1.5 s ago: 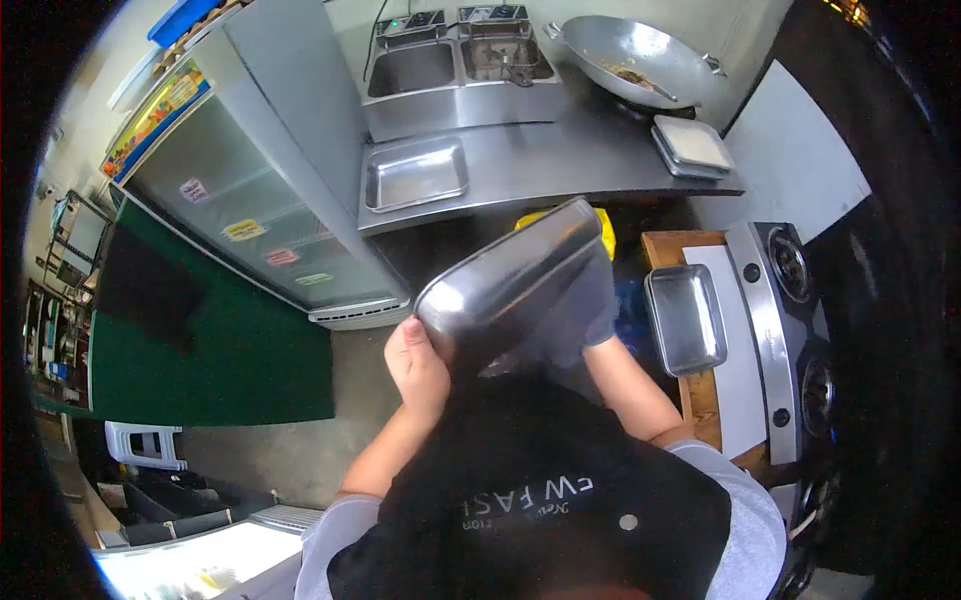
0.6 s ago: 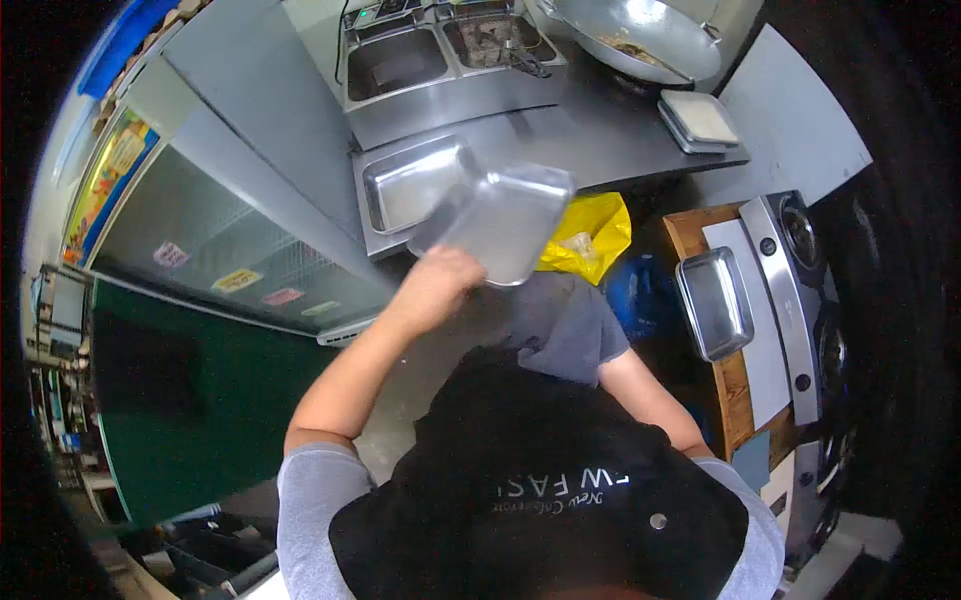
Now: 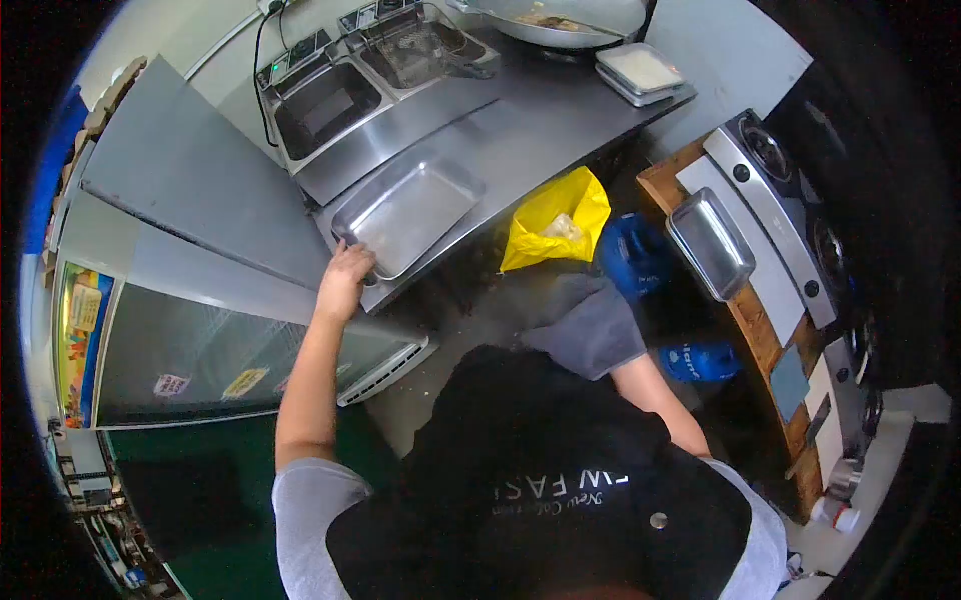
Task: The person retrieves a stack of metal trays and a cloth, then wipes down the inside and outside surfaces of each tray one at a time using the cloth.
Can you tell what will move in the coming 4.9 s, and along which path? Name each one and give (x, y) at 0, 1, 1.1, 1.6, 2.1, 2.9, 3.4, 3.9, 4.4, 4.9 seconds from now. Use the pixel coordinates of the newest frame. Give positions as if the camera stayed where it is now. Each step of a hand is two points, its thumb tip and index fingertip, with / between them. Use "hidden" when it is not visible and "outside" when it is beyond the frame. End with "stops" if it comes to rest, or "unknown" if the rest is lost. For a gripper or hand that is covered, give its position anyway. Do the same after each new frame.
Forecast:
gray cloth: (583, 325) (572, 330) (588, 347) (592, 320) (666, 314) (668, 309) (629, 264) (653, 245) (717, 289) (815, 336)
left hand: (363, 269)/(373, 259) (491, 301)/(489, 256) (520, 297)/(513, 253) (487, 255)/(507, 239) (583, 263)/(602, 267) (615, 331)/(611, 309) (506, 286)/(515, 262) (450, 202)/(455, 192) (778, 196)/(780, 176) (692, 209)/(685, 198)
right hand: (541, 328)/(558, 302) (535, 333)/(531, 278) (540, 349)/(519, 303) (597, 333)/(583, 282) (659, 324)/(638, 295) (715, 256)/(686, 257) (722, 218)/(703, 218) (765, 202)/(778, 215) (663, 283)/(659, 281) (796, 329)/(794, 324)

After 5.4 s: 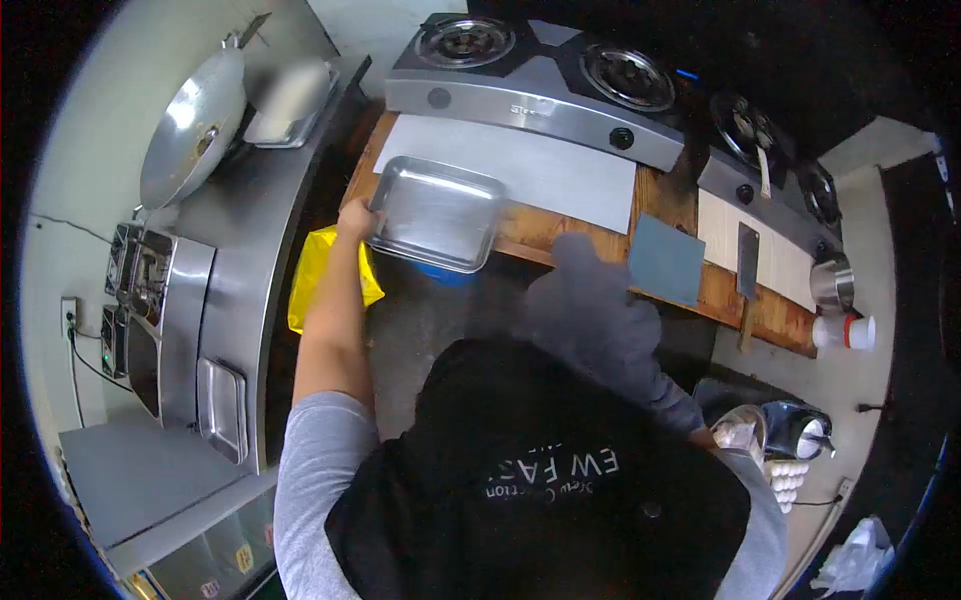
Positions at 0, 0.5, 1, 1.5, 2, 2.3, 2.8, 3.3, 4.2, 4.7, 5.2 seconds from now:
rectangular metal tray: (435, 214) (390, 213) (283, 395) (264, 519) (276, 557) (278, 542) (267, 524) (263, 509) (260, 527) (282, 523) (302, 515)
gray cloth: (598, 322) (527, 275) (326, 414) (287, 476) (281, 524) (274, 522) (266, 450) (294, 429) (297, 498) (234, 496) (282, 526)
left hand: (374, 207)/(369, 205) (324, 233)/(331, 234) (279, 446)/(277, 424) (277, 548)/(262, 531) (286, 576)/(274, 559) (285, 560)/(272, 544) (286, 548)/(267, 538) (279, 538)/(262, 528) (279, 550)/(265, 543) (284, 546)/(278, 531) (316, 544)/(290, 527)
right hand: (535, 287)/(540, 276) (447, 279)/(455, 259) (301, 428)/(296, 424) (292, 504)/(278, 498) (280, 538)/(260, 524) (280, 538)/(258, 529) (261, 451)/(251, 443) (307, 436)/(304, 430) (311, 521)/(308, 520) (194, 492)/(173, 468) (254, 517)/(240, 514)

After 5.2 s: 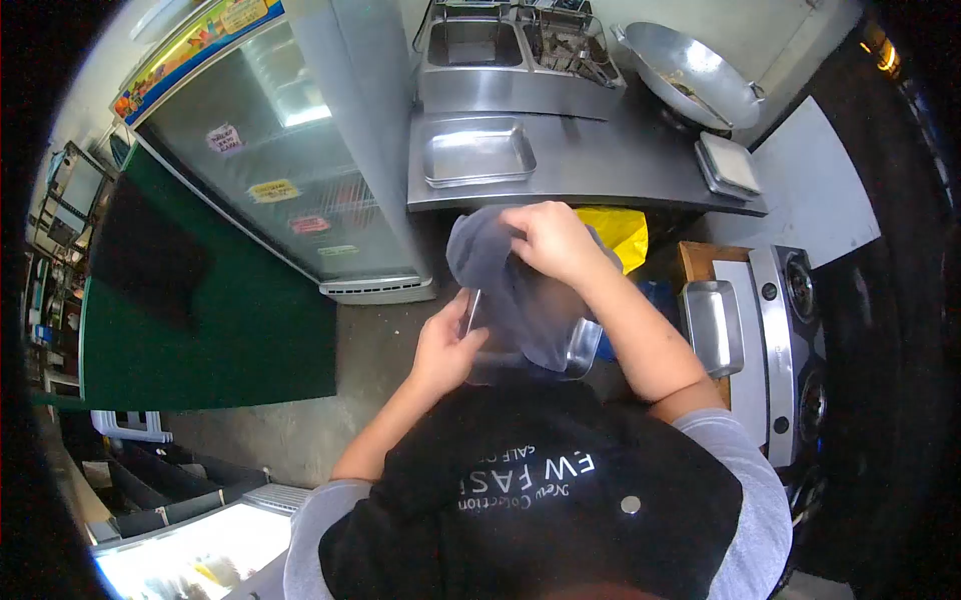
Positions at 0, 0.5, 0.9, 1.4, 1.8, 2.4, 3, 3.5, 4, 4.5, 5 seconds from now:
rectangular metal tray: (530, 307) (538, 294) (549, 295) (554, 312) (552, 323) (548, 310) (581, 277) (553, 297) (519, 284) (500, 285) (468, 295)
gray cloth: (518, 285) (564, 279) (565, 268) (533, 285) (586, 301) (577, 329) (592, 227) (569, 252) (561, 289) (550, 262) (569, 278)
left hand: (483, 329)/(478, 285) (485, 317)/(489, 273) (493, 261)/(496, 253) (494, 299)/(502, 263) (489, 313)/(497, 286) (480, 308)/(490, 275) (534, 249)/(540, 197) (481, 252)/(505, 223) (437, 263)/(455, 238) (434, 245)/(441, 257) (391, 276)/(410, 287)
right hand: (513, 240)/(506, 218) (580, 256)/(585, 245) (572, 241)/(586, 237) (546, 259)/(554, 247) (602, 274)/(600, 260) (592, 339)/(596, 333) (632, 202)/(627, 193) (578, 216)/(572, 205) (574, 288)/(577, 277) (574, 255)/(575, 244) (611, 260)/(600, 243)

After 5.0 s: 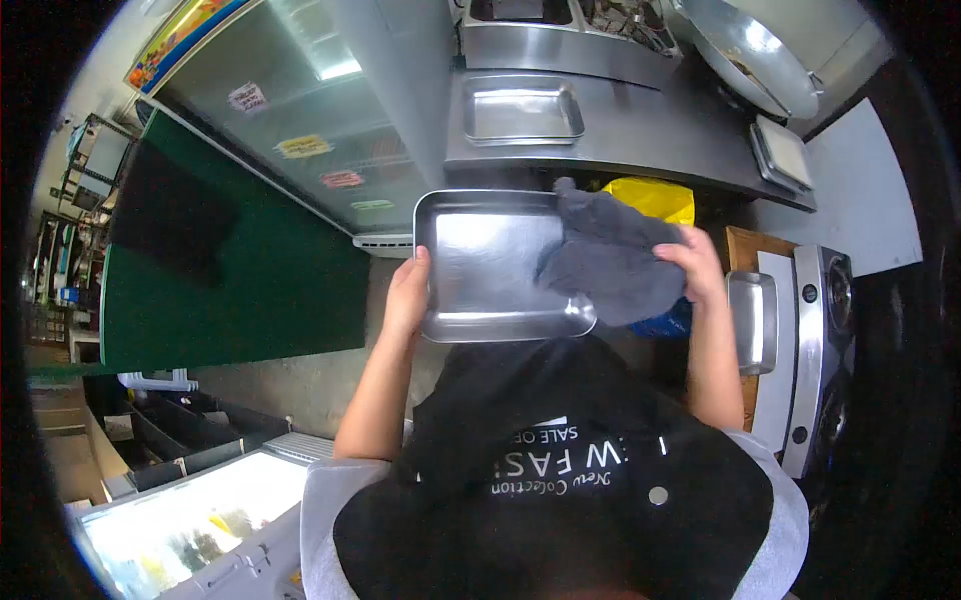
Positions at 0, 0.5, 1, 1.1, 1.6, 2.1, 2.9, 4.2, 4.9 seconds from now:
rectangular metal tray: (503, 265) (549, 255) (538, 228) (534, 221) (544, 255) (571, 267) (554, 250) (544, 237) (513, 243)
gray cloth: (613, 258) (572, 269) (523, 262) (516, 263) (566, 275) (558, 257) (566, 297) (570, 274) (622, 245)
left hand: (421, 242)/(442, 252) (454, 237)/(485, 240) (457, 255)/(469, 233) (449, 252)/(458, 230) (457, 259)/(467, 239) (499, 256)/(507, 244) (510, 282)/(481, 246) (481, 213)/(495, 221) (447, 222)/(460, 228)
right hand: (660, 245)/(649, 223) (568, 279)/(562, 221) (502, 300)/(480, 256) (507, 302)/(485, 268) (553, 308)/(539, 291) (521, 297)/(520, 245) (576, 274)/(579, 255) (609, 244)/(579, 238) (601, 234)/(606, 213)

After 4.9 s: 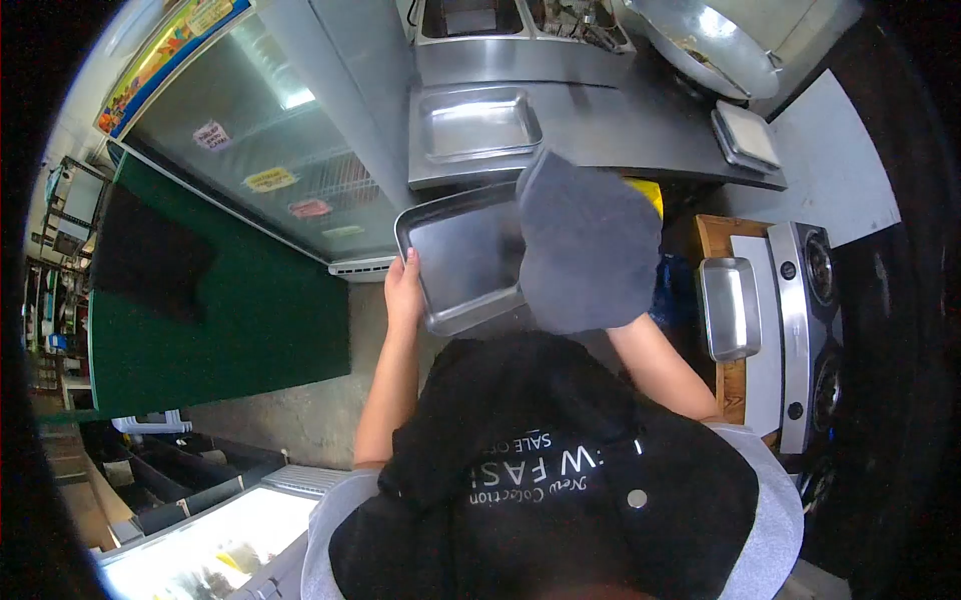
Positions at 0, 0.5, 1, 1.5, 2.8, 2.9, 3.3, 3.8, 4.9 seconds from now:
rectangular metal tray: (478, 258) (512, 266) (499, 220) (500, 208) (520, 228) (527, 241) (560, 256) (528, 266) (530, 336)
gray cloth: (586, 247) (565, 230) (487, 271) (467, 258) (634, 301) (636, 303) (649, 303) (636, 288) (583, 288)
left hand: (411, 244)/(425, 248) (458, 247)/(473, 249) (497, 245)/(500, 213) (506, 256)/(505, 214) (459, 215)/(475, 194) (468, 224)/(486, 204) (468, 236)/(467, 198) (425, 241)/(447, 251) (520, 289)/(525, 293)
right hand: (563, 239)/(567, 218) (519, 256)/(519, 238) (551, 330)/(541, 323) (523, 278)/(521, 262) (600, 282)/(601, 270) (598, 284)/(600, 271) (614, 262)/(599, 231) (598, 254)/(602, 233) (544, 280)/(542, 264)

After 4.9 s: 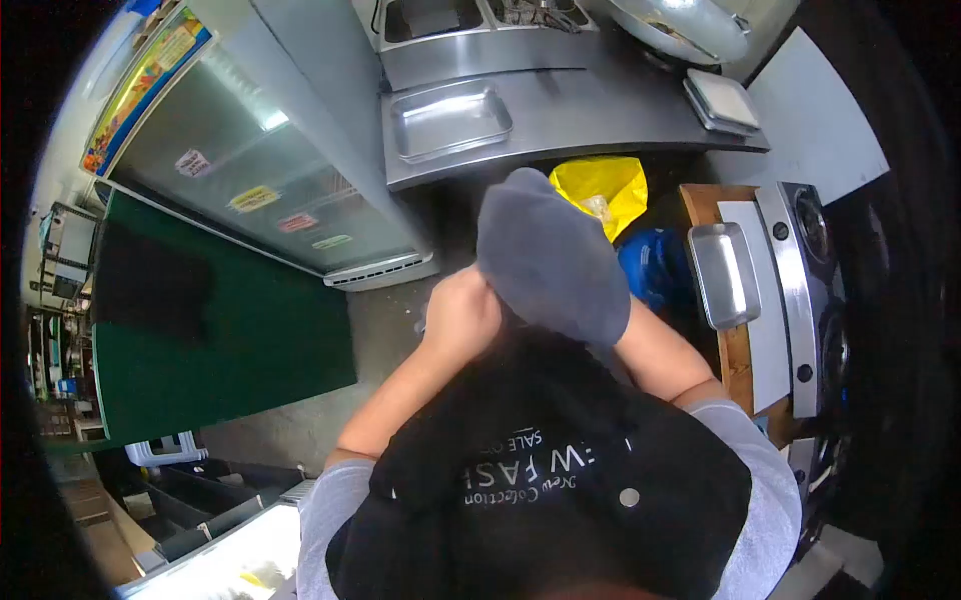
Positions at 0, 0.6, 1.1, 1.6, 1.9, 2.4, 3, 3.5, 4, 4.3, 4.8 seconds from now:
rectangular metal tray: (508, 315) (541, 280) (547, 271) (528, 239) (541, 261) (524, 277) (524, 259) (529, 272) (492, 227) (483, 186) (474, 204)
gray cloth: (550, 258) (628, 228) (646, 253) (644, 253) (610, 191) (550, 193) (600, 214) (627, 210) (594, 234) (527, 227) (528, 215)
left hand: (491, 269)/(498, 273) (455, 242)/(474, 261) (451, 234)/(470, 255) (365, 237)/(400, 227) (496, 192)/(492, 213) (478, 246)/(498, 270) (447, 256)/(472, 267) (429, 243)/(461, 246) (412, 229)/(442, 222) (422, 207)/(463, 206) (403, 213)/(438, 209)
right hand: (508, 254)/(505, 240) (588, 226)/(565, 202) (596, 229)/(601, 205) (602, 238)/(617, 183) (564, 192)/(551, 175) (500, 195)/(483, 185) (557, 215)/(539, 193) (585, 232)/(572, 204) (550, 234)/(549, 219) (492, 257)/(486, 240) (487, 222)/(485, 199)

